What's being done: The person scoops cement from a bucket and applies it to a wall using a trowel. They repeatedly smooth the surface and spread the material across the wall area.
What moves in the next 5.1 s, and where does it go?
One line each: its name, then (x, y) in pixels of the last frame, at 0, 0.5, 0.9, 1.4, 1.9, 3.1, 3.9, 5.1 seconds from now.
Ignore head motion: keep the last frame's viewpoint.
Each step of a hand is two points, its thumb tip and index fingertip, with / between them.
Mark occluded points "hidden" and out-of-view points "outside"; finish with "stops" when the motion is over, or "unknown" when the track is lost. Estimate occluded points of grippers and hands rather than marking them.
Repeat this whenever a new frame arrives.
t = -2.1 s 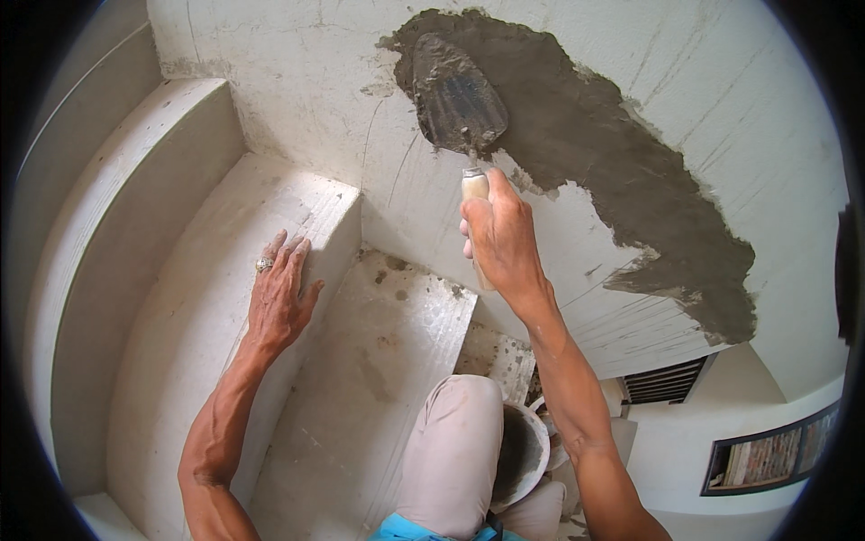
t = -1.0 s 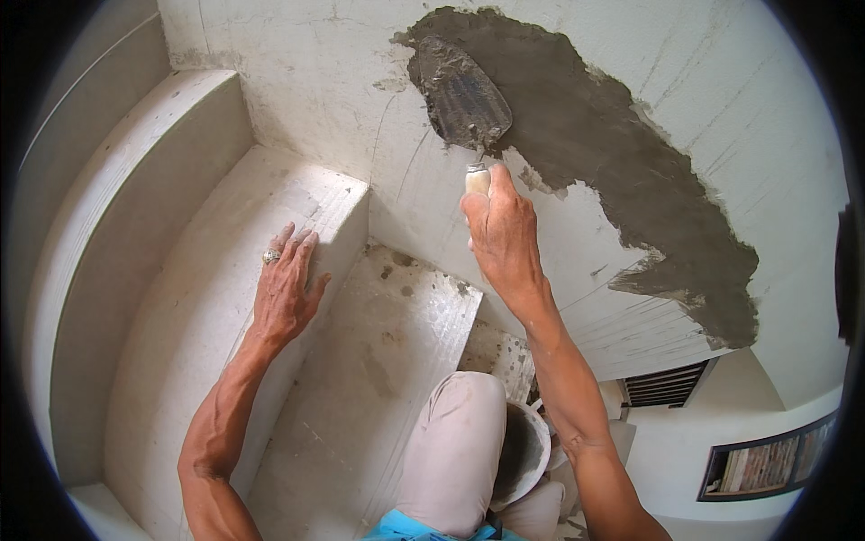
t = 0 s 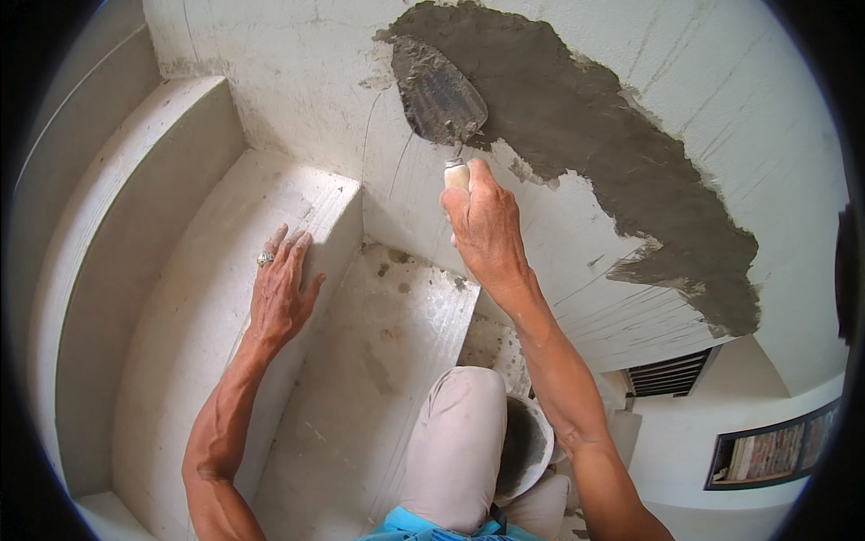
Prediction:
metal trowel with wooden handle: (449, 114) (454, 110) (462, 126) (476, 115) (495, 108) (540, 138) (526, 125) (515, 137)
right hand: (456, 199)/(468, 202) (457, 196)/(470, 202) (458, 216)/(466, 225) (471, 203)/(478, 214) (494, 201)/(499, 212) (521, 218)/(519, 227) (522, 223)/(521, 229) (511, 227)/(508, 236)

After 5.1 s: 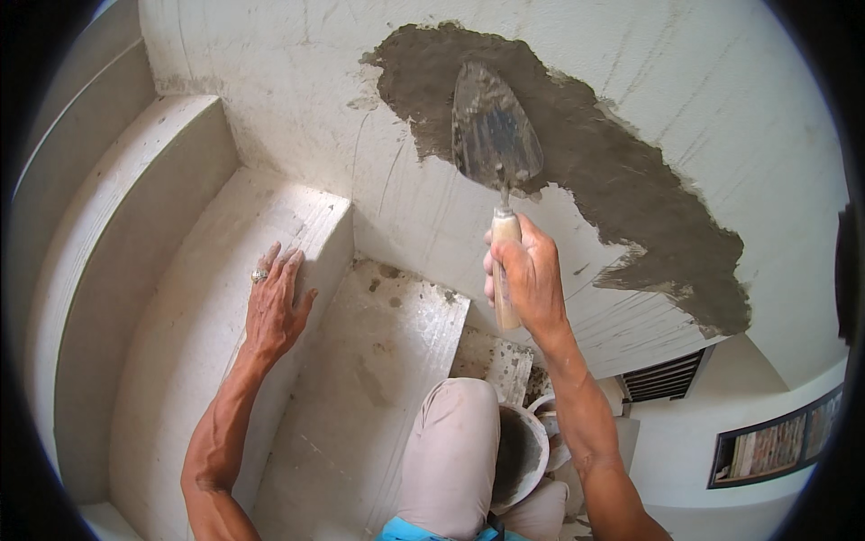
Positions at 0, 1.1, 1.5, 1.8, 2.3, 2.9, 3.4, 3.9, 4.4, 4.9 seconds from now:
metal trowel with wooden handle: (499, 153) (489, 129) (487, 137) (474, 162) (473, 151) (469, 132) (470, 120) (467, 117) (456, 118) (442, 136)
right hand: (497, 240)/(494, 249) (497, 216)/(494, 231) (499, 224)/(497, 237) (493, 236)/(490, 247) (496, 223)/(488, 231) (496, 202)/(486, 213) (492, 198)/(481, 212) (484, 196)/(474, 206) (478, 193)/(468, 207) (469, 200)/(461, 217)

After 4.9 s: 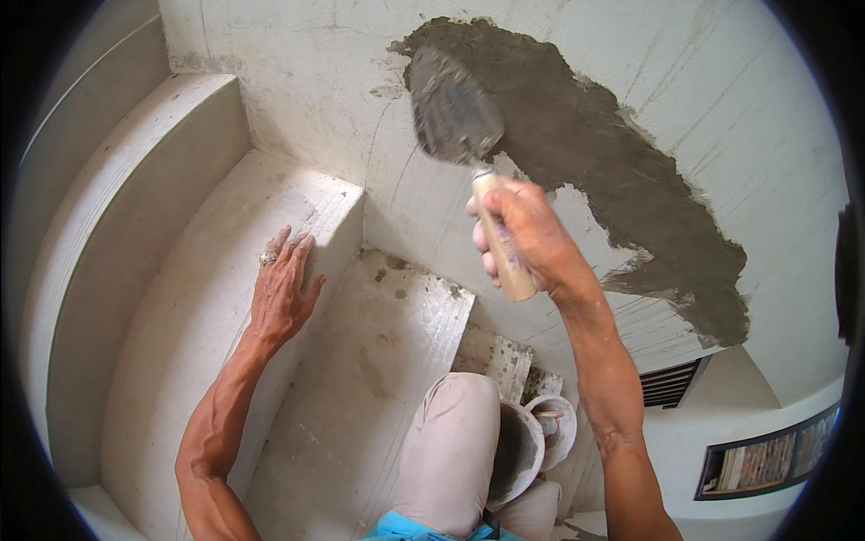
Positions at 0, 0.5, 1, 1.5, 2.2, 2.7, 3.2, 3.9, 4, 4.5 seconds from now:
metal trowel with wooden handle: (464, 130) (455, 141) (445, 175) (536, 129) (524, 154) (514, 152) (509, 157) (534, 132) (536, 128) (533, 135)
right hand: (488, 195)/(477, 211) (482, 200)/(471, 217) (473, 231)/(464, 244) (546, 212)/(533, 221) (550, 227)/(533, 237) (545, 222)/(531, 236) (541, 228)/(527, 239) (556, 216)/(537, 224) (556, 215)/(536, 223) (547, 219)/(530, 227)

